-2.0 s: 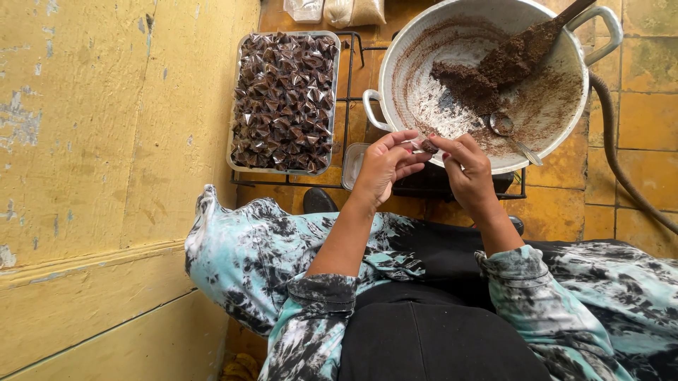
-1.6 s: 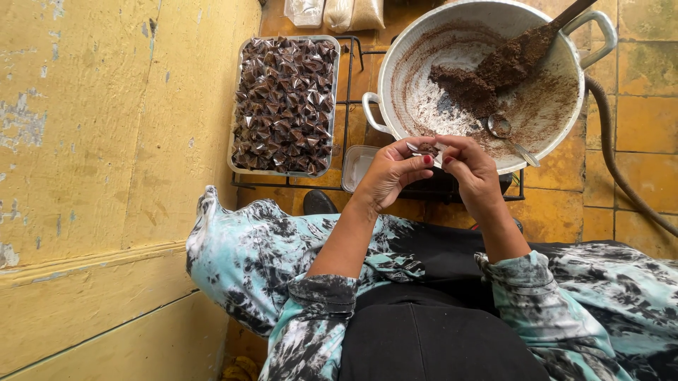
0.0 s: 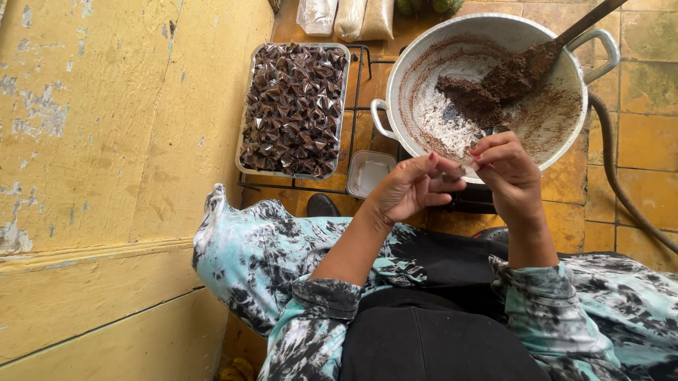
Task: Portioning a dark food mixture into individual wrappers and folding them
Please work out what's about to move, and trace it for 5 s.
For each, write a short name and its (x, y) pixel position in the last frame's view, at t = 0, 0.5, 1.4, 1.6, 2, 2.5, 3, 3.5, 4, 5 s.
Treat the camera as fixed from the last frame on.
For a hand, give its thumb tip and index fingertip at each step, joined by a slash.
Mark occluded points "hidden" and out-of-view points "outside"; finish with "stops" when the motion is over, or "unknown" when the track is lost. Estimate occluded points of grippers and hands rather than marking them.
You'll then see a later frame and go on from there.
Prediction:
clear wrapper with dark filling: (456, 166) (464, 187) (465, 178) (463, 185) (468, 188) (467, 187) (454, 171) (456, 182) (453, 163) (465, 176)
left hand: (435, 155)/(455, 165) (458, 185)/(470, 162) (453, 182)/(457, 164) (456, 186)/(462, 170) (463, 191)/(470, 175) (470, 191)/(473, 169) (442, 157)/(454, 150) (450, 166)/(453, 164) (443, 160)/(445, 148) (459, 173)/(462, 160)
right hand: (474, 161)/(480, 161) (486, 162)/(488, 157) (475, 177)/(476, 151) (472, 180)/(458, 151) (495, 184)/(453, 150) (482, 180)/(457, 145) (463, 169)/(469, 168) (471, 167)/(468, 172) (458, 172)/(462, 151) (478, 175)/(476, 166)

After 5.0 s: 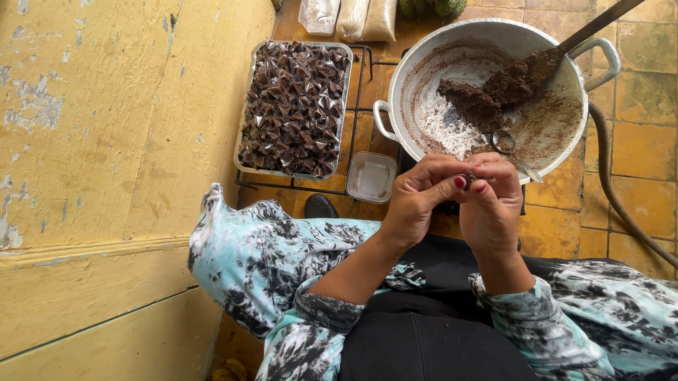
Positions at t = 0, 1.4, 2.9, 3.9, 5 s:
clear wrapper with dark filling: (467, 181) (471, 180) (467, 177) (294, 73) hidden
left hand: (462, 177)/(465, 165) (463, 181)/(464, 165) (458, 177)/(458, 163) (301, 82)/(296, 74) (337, 94)/(348, 94)
right hand: (480, 180)/(478, 171) (483, 177)/(482, 175) (476, 175)/(474, 170) (490, 145)/(490, 143) (503, 155)/(508, 149)

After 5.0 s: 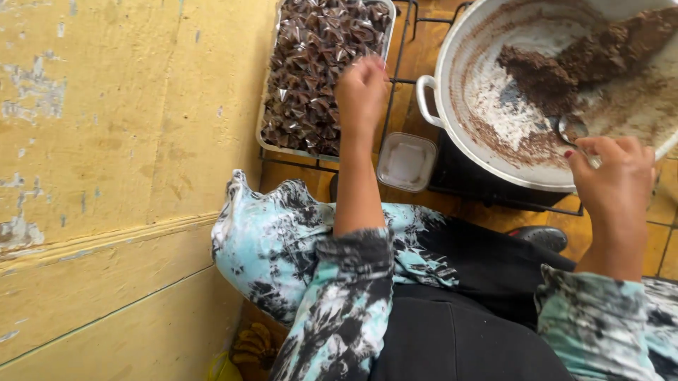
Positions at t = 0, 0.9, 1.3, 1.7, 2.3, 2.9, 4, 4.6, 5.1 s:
metal spoon: (582, 145) (614, 121) (573, 90) (566, 93) (557, 106) (556, 117) (574, 123) (554, 124) (569, 128)
left hand: (375, 72)/(388, 71) (401, 166)/(405, 152) (403, 161)/(406, 158) (409, 159)/(411, 158) (409, 162)/(410, 159) (409, 162)/(409, 160) (408, 166)/(411, 165) (410, 171)/(413, 171) (412, 164)/(417, 158)
right hand: (573, 153)/(580, 145) (620, 149)/(607, 145) (586, 129)/(581, 102) (586, 128)/(572, 107) (578, 126)/(568, 108) (587, 143)/(570, 115) (584, 149)/(581, 125) (568, 149)/(564, 129) (578, 153)/(572, 130)

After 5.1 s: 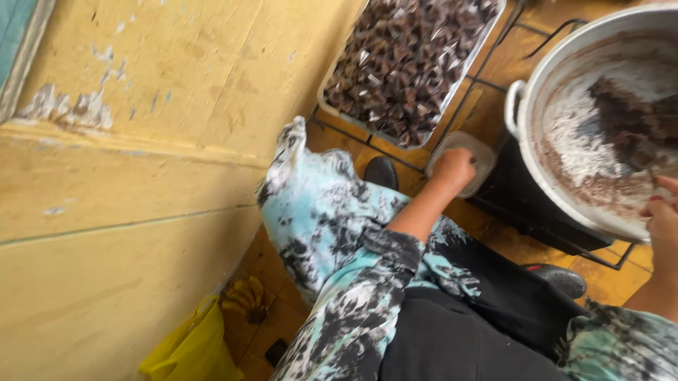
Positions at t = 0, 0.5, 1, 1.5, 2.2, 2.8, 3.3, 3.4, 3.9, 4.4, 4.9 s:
metal spoon: (653, 176) (665, 172) (670, 174) (650, 163) (673, 169) (585, 160) (566, 156) (573, 152) (587, 154) (575, 153) (606, 144)
clear plastic wrapper: hidden hidden hidden hidden hidden (528, 177) (526, 177) (537, 175) (546, 177) (541, 173) (518, 160)
left hand: (468, 167)/(473, 163) (463, 161)/(489, 152) (476, 159)/(493, 153) (471, 160)/(472, 150) (482, 155)/(489, 155) (511, 170)/(522, 166) (504, 165)/(514, 166) (491, 162)/(502, 159) (477, 158)/(483, 145) (533, 166)/(533, 160) (511, 153)/(519, 155)
right hand: (654, 203)/(655, 178) (665, 203)/(671, 178) (673, 206)/(677, 180) (654, 193)/(656, 172) (670, 204)/(669, 188) (565, 184)/(569, 172) (543, 180)/(545, 179) (553, 176)/(555, 179) (569, 172)/(569, 178) (565, 170)/(560, 176) (603, 169)/(592, 168)

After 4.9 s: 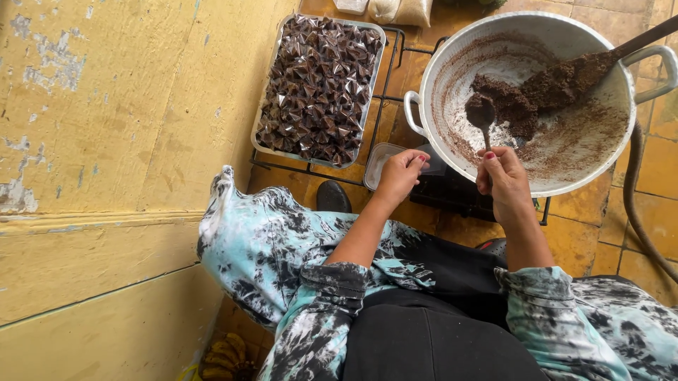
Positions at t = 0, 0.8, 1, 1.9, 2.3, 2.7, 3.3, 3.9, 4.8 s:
metal spoon: (485, 131) (486, 132) (488, 133) (476, 138) (456, 150) (456, 152) (465, 153) (530, 158) (542, 156)
clear plastic wrapper: (429, 161) (381, 166) (383, 167) (416, 144) (422, 139) (425, 142) (419, 142) (441, 160) (446, 169)
left hand: (422, 156)/(429, 156) (370, 173)/(374, 153) (371, 172)/(377, 164) (409, 154)/(413, 130) (421, 153)/(416, 117) (424, 151)/(419, 118) (418, 153)/(413, 120) (428, 154)/(428, 137) (432, 160)/(435, 158)
right hand: (490, 152)/(483, 153) (491, 151)/(483, 153) (491, 150)/(484, 153) (487, 155)/(473, 151) (471, 163)/(460, 158) (469, 165)/(460, 159) (480, 163)/(473, 156) (529, 164)/(532, 160) (460, 175)/(449, 158)

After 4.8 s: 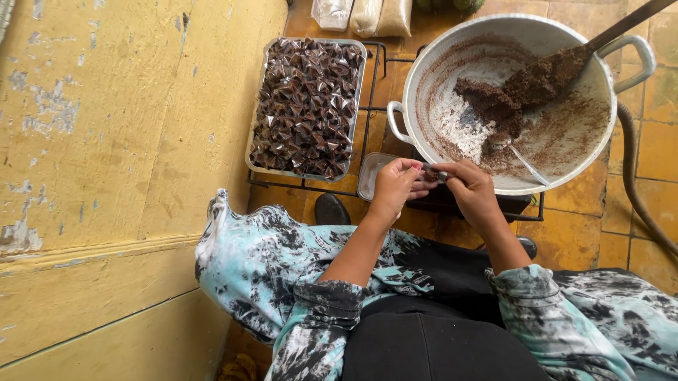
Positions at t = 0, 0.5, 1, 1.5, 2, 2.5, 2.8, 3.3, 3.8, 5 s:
clear plastic wrapper: (433, 174) (438, 170) (445, 169) (454, 183) (463, 190) (458, 178) (450, 180) (455, 185) (454, 172) (465, 184)
left hand: (419, 167)/(422, 164) (441, 177)/(443, 157) (439, 167)/(440, 155) (453, 183)/(461, 168) (463, 193)/(471, 175) (453, 176)/(456, 159) (443, 168)/(453, 158) (448, 169)/(451, 168) (445, 166)/(447, 158) (456, 179)/(459, 169)
right hand: (447, 179)/(434, 163) (458, 174)/(449, 157) (455, 174)/(458, 169) (471, 177)/(467, 157) (481, 186)/(450, 158) (471, 180)/(475, 162) (465, 175)/(464, 171) (470, 171)/(466, 170) (461, 179)/(461, 160) (483, 181)/(476, 170)

